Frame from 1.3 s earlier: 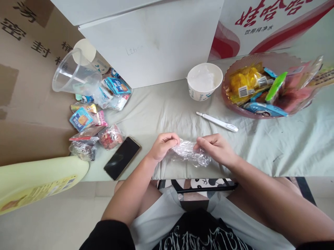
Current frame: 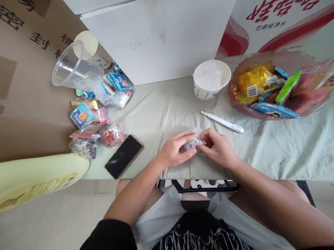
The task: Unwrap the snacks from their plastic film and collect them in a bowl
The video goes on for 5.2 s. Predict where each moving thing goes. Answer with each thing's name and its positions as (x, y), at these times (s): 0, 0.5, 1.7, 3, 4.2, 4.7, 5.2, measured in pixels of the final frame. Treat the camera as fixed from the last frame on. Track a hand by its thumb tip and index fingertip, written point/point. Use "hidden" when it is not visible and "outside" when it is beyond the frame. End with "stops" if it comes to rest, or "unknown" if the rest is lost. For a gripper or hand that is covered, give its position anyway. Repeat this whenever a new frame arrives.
clear plastic film: (193, 142) (190, 142) (201, 59) hidden hidden hidden hidden
white utility knife: (223, 122) (223, 122) (223, 122) (223, 122) (166, 130) (158, 126) (178, 138)
bunch of blue snack packets: (120, 82) (120, 82) (120, 82) (120, 82) (120, 82) (127, 80) (201, 122)
clear plastic film: hidden hidden hidden hidden hidden (124, 83) (200, 122)
left hand: (194, 149)/(198, 139) (190, 143)/(190, 145) (201, 63)/(195, 70) (212, 77)/(215, 77) (150, 124)/(147, 125) (141, 122)/(138, 122) (184, 132)/(185, 123)
right hand: (196, 144)/(202, 142) (199, 143)/(196, 139) (201, 137)/(195, 132) (204, 132)/(197, 131) (132, 112)/(141, 107) (122, 83)/(121, 73) (202, 129)/(210, 127)

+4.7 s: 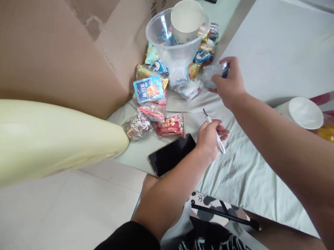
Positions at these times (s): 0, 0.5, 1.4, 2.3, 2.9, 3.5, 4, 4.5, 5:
white utility knife: (215, 133) (243, 156) (304, 166) (275, 154) (299, 158) (301, 162) stops
bunch of blue snack packets: (216, 74) (283, 152) (273, 160) (253, 146) (266, 153) (255, 157) (254, 162) (255, 163) (264, 165)
clear plastic film: (211, 75) (285, 153) (268, 159) (249, 147) (257, 148) (248, 152) (248, 156) (248, 158) (253, 158)
left hand: (218, 123)/(219, 123) (265, 155)/(262, 145) (287, 168)/(263, 154) (251, 152)/(249, 130) (271, 148)/(254, 140) (260, 140)/(250, 137) (259, 146)/(251, 140) (257, 148)/(253, 144) (258, 145)/(252, 144)
right hand: (214, 74)/(216, 63) (293, 161)/(288, 160) (332, 165)/(292, 162) (275, 160)/(264, 150) (276, 157)/(276, 147) (260, 163)/(256, 151) (261, 161)/(254, 160) (260, 163)/(255, 163) (273, 164)/(268, 166)

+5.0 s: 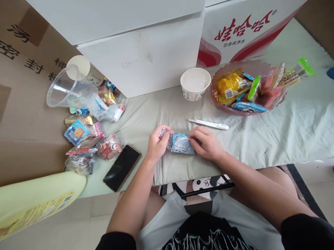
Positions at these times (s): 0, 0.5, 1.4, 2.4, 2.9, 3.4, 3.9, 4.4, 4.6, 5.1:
bunch of blue snack packets: (181, 144) (183, 141) (185, 142) (184, 136) (184, 139) (181, 140) (184, 144) (195, 135) (207, 131) (229, 97)
clear plastic film: (175, 142) (173, 130) (175, 142) (176, 142) (178, 158) (175, 162) (174, 155) (179, 154) (178, 152) (187, 146)
left hand: (170, 131)/(169, 132) (170, 134)/(166, 120) (171, 134)/(171, 134) (173, 158)/(174, 162) (178, 146)/(175, 132) (169, 137)/(169, 145) (163, 135)/(162, 137) (157, 131)/(155, 133) stops
right hand: (190, 138)/(189, 141) (191, 138)/(190, 141) (198, 138)/(195, 136) (208, 149)/(202, 145) (186, 158)/(183, 158) (185, 155)/(179, 148) (191, 152)/(179, 140) (194, 140)/(188, 129) (202, 136)/(200, 124) (232, 105)/(235, 92)

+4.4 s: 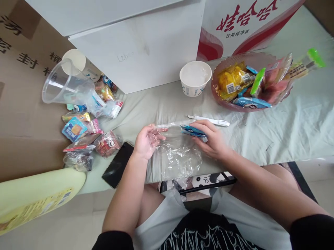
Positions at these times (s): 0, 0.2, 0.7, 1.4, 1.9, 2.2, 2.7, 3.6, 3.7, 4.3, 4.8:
bunch of blue snack packets: (194, 132) (206, 128) (231, 92) (246, 86) (227, 91) stops
clear plastic film: (177, 151) (177, 149) (185, 143) (185, 143) (184, 142) (184, 141) (179, 141) (166, 131) (165, 130) (170, 126) (173, 126)
left hand: (155, 128)/(153, 130) (154, 128)/(152, 131) (155, 129)/(152, 132) (156, 130)/(152, 132) (156, 129)/(153, 132) (157, 129)/(153, 132) (147, 128)/(144, 131) (137, 125)/(135, 132) (144, 125)/(142, 131) (141, 126)/(140, 130) (147, 133)/(143, 115)
right hand: (193, 137)/(187, 126) (202, 132)/(199, 120) (233, 101)/(237, 86) (243, 95)/(254, 80) (231, 99)/(229, 85) (226, 105)/(226, 90) (207, 123)/(203, 120) (184, 154)/(177, 139) (180, 159)/(173, 143) (187, 160)/(183, 134) (195, 135)/(192, 138)

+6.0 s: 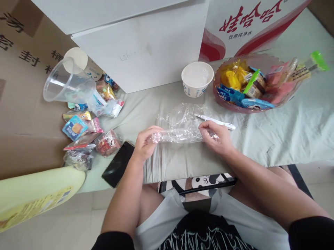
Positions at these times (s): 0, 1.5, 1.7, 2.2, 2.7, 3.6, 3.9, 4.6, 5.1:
clear plastic film: (180, 128) (172, 132) (173, 132) (172, 134) (179, 153) (187, 144) (186, 145) (184, 144) (183, 144)
left hand: (161, 136)/(165, 135) (131, 118)/(141, 133) (133, 118)/(140, 131) (143, 123)/(140, 138) (166, 137)/(166, 127) (178, 137)/(178, 136) (168, 135)/(163, 136) (165, 128)/(169, 132) (173, 142)/(169, 129)
right hand: (201, 130)/(199, 132) (198, 127)/(197, 130) (202, 125)/(200, 127) (198, 138)/(194, 136) (193, 156)/(188, 157) (190, 137)/(189, 136) (197, 137)/(193, 141) (194, 145)/(188, 152) (190, 143)/(193, 120)

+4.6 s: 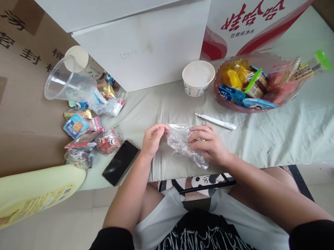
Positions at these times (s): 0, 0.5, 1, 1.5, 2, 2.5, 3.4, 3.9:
clear plastic film: (184, 143) (183, 143) (182, 138) (183, 132) (182, 140) (182, 145) (184, 143) (185, 145)
left hand: (165, 127)/(169, 131) (173, 141)/(169, 128) (175, 137)/(169, 134) (176, 135)/(167, 136) (171, 139)/(169, 138) (159, 126)/(169, 141) (178, 136)/(177, 135) (184, 144)/(183, 141)
right hand: (194, 144)/(188, 151) (190, 143)/(193, 119) (196, 132)/(198, 128) (190, 138)/(192, 138) (195, 135)/(196, 139) (208, 127)/(192, 145) (190, 145)/(192, 142) (186, 151)/(185, 137)

